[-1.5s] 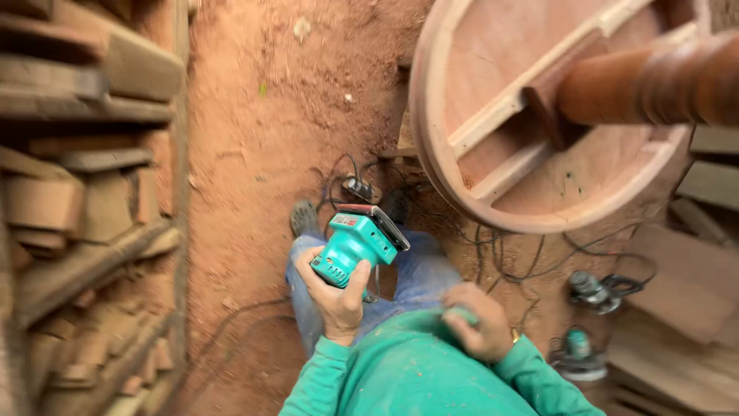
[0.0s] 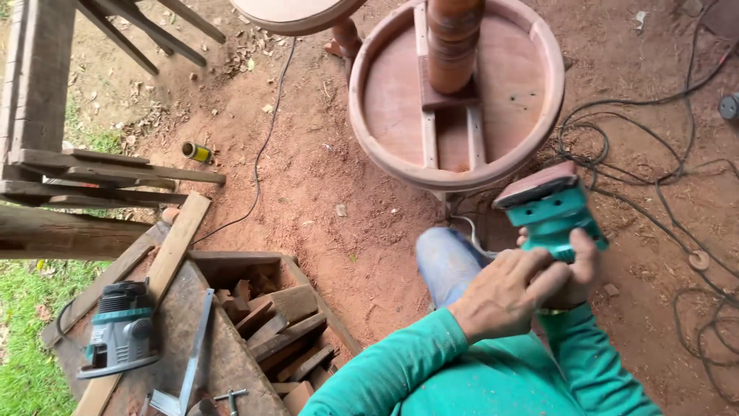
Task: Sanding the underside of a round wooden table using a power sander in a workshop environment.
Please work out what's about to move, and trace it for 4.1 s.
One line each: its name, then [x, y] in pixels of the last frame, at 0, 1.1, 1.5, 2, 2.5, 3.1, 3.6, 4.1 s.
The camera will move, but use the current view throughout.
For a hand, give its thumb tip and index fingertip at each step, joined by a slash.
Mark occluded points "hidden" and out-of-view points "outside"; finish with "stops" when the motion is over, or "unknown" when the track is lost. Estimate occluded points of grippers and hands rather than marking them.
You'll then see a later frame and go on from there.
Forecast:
teal power sander: [552, 215] [432, 214] [357, 170] [351, 147] [374, 164] [384, 167] [403, 176] [405, 176]
left hand: [552, 287]/[560, 266] [437, 100]/[460, 86] [452, 126]/[468, 119] [439, 132]/[451, 122] stops
right hand: [581, 235]/[546, 216] [427, 228]/[449, 237] [348, 176]/[360, 191] [342, 149]/[354, 166] [369, 171]/[379, 183] [378, 171]/[387, 183] [400, 184]/[407, 192] [401, 182]/[407, 191]

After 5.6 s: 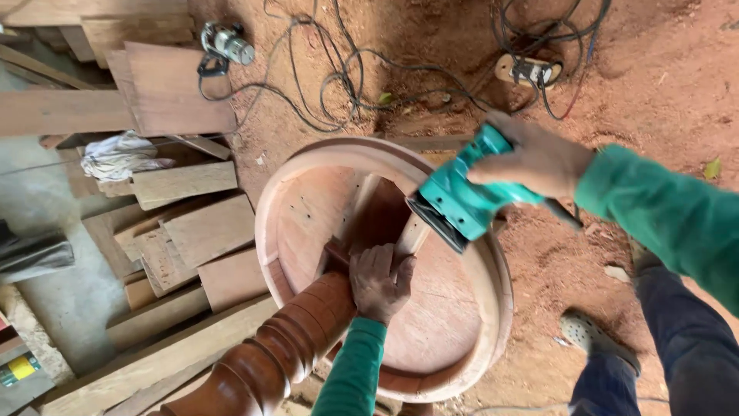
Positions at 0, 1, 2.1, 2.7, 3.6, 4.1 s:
teal power sander: [464, 194] [455, 185] [401, 146] [555, 288] [519, 227] [525, 231]
left hand: [414, 256]/[396, 249] [414, 252]/[394, 249] [405, 258]/[389, 265] [403, 251]/[388, 256] [404, 245]/[386, 253] [405, 242]/[388, 251]
right hand: [474, 176]/[476, 163] [463, 169]/[467, 153] [389, 126]/[401, 110] [571, 317]/[602, 269] [521, 239]/[557, 200] [525, 239]/[561, 207]

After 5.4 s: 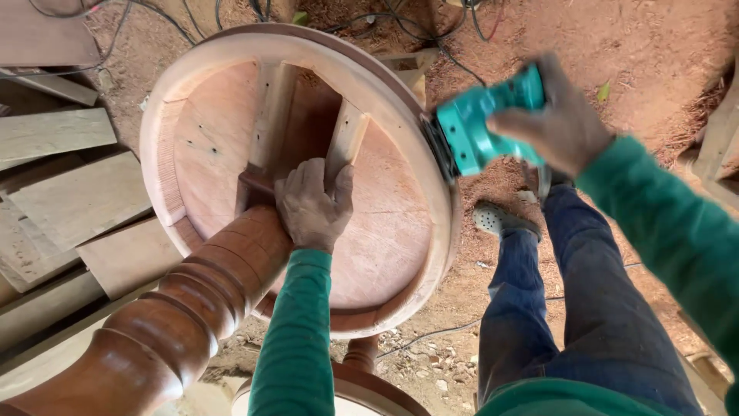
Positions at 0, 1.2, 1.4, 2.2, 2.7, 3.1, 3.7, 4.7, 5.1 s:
teal power sander: [485, 125] [423, 42] [473, 111] [475, 122] [503, 224] [507, 241] [494, 282] [508, 254] [581, 263]
round wooden table with varnished turned pedestal: [283, 206] [279, 201] [287, 200] [299, 200] [289, 206] [284, 219] [283, 224] [286, 231] [290, 232]
left hand: [352, 165]/[327, 180] [348, 163]/[326, 172] [354, 167]/[329, 167] [349, 170]/[327, 170] [347, 167]/[326, 177] [346, 168]/[325, 179] [345, 167]/[326, 182] [346, 168]/[325, 179] [423, 322]/[382, 277]
right hand: [492, 126]/[514, 79] [425, 37]/outside [475, 110]/[491, 72] [490, 116]/[486, 85] [516, 233]/[525, 205] [524, 253]/[533, 219] [506, 299]/[526, 265] [523, 262]/[548, 239] [601, 271]/[614, 246]

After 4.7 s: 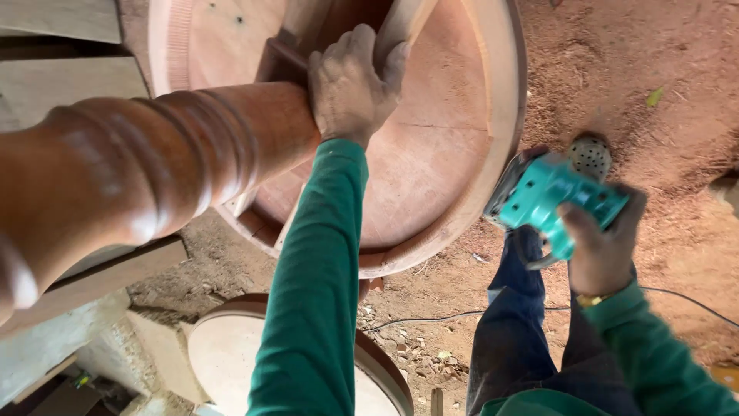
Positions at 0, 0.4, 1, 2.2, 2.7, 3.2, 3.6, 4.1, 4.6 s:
teal power sander: [552, 202] [627, 230] [695, 223] outside [502, 168] outside [483, 117] outside [414, 70]
left hand: [401, 44]/[371, 56] [447, 250]/[407, 195] [479, 195]/[447, 215] [355, 149]/[281, 164] [353, 148]/[278, 159] stops
right hand: [569, 212]/[604, 190] [652, 239]/[671, 215] [729, 230]/outside [513, 2]/outside [499, 219]/[525, 155] outside [484, 177]/[476, 90] outside [422, 74]/[389, 45]

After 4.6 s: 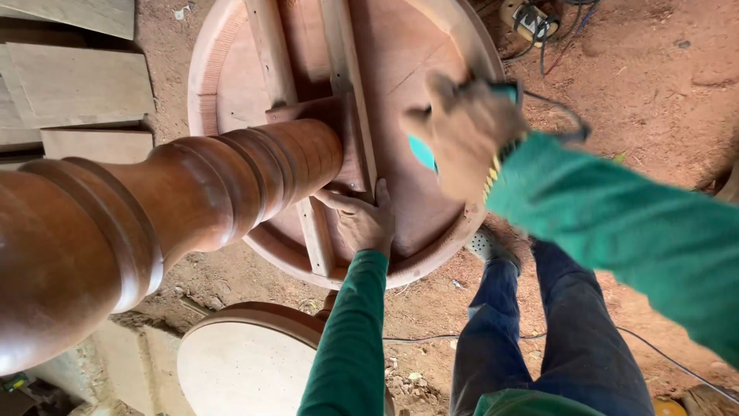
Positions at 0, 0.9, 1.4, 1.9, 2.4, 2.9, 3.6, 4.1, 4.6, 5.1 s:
teal power sander: [445, 136] [466, 149] [473, 128] [462, 103] [436, 50] [391, 4] outside outside outside [452, 26]
round wooden table with varnished turned pedestal: [335, 143] [338, 143] [344, 146] [343, 149] [344, 152] [345, 149] [350, 150] [349, 143] [353, 146] [349, 153]
left hand: [377, 182]/[310, 185] [385, 182]/[315, 182] [386, 187]/[320, 189] [384, 191]/[316, 190] [381, 189]/[317, 193] [383, 190]/[320, 196] [388, 190]/[333, 195] [388, 187]/[331, 193] [391, 192]/[332, 195] [382, 193]/[331, 197]
right hand: [450, 140]/[427, 114] [431, 181]/[410, 167] [435, 174]/[416, 150] [451, 148]/[415, 107] [420, 98]/[390, 77] [380, 52]/[346, 40] [401, 18]/outside [389, 23]/outside [399, 12]/outside [448, 51]/outside

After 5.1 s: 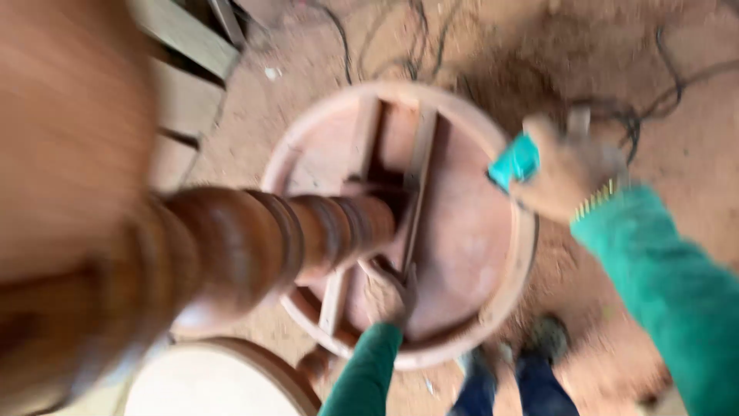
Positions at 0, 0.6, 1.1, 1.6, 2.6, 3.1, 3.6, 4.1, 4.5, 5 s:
teal power sander: [517, 162] [495, 336] [491, 330] [505, 275] [526, 286] [508, 363] [519, 356] [557, 376] [528, 373] [527, 369]
left hand: [408, 265]/[362, 254] [408, 257]/[357, 246] [408, 255]/[359, 241] [409, 254]/[360, 239] [410, 253]/[359, 240] [417, 258]/[359, 238] [412, 262]/[361, 242] stops
right hand: [509, 177]/[537, 127] [491, 359]/[509, 330] [483, 345]/[513, 311] [488, 287]/[526, 254] [525, 300]/[558, 268] [499, 384]/[540, 368] [497, 383]/[536, 360] [551, 392]/[571, 365] [543, 390]/[563, 363] [544, 392]/[555, 361]

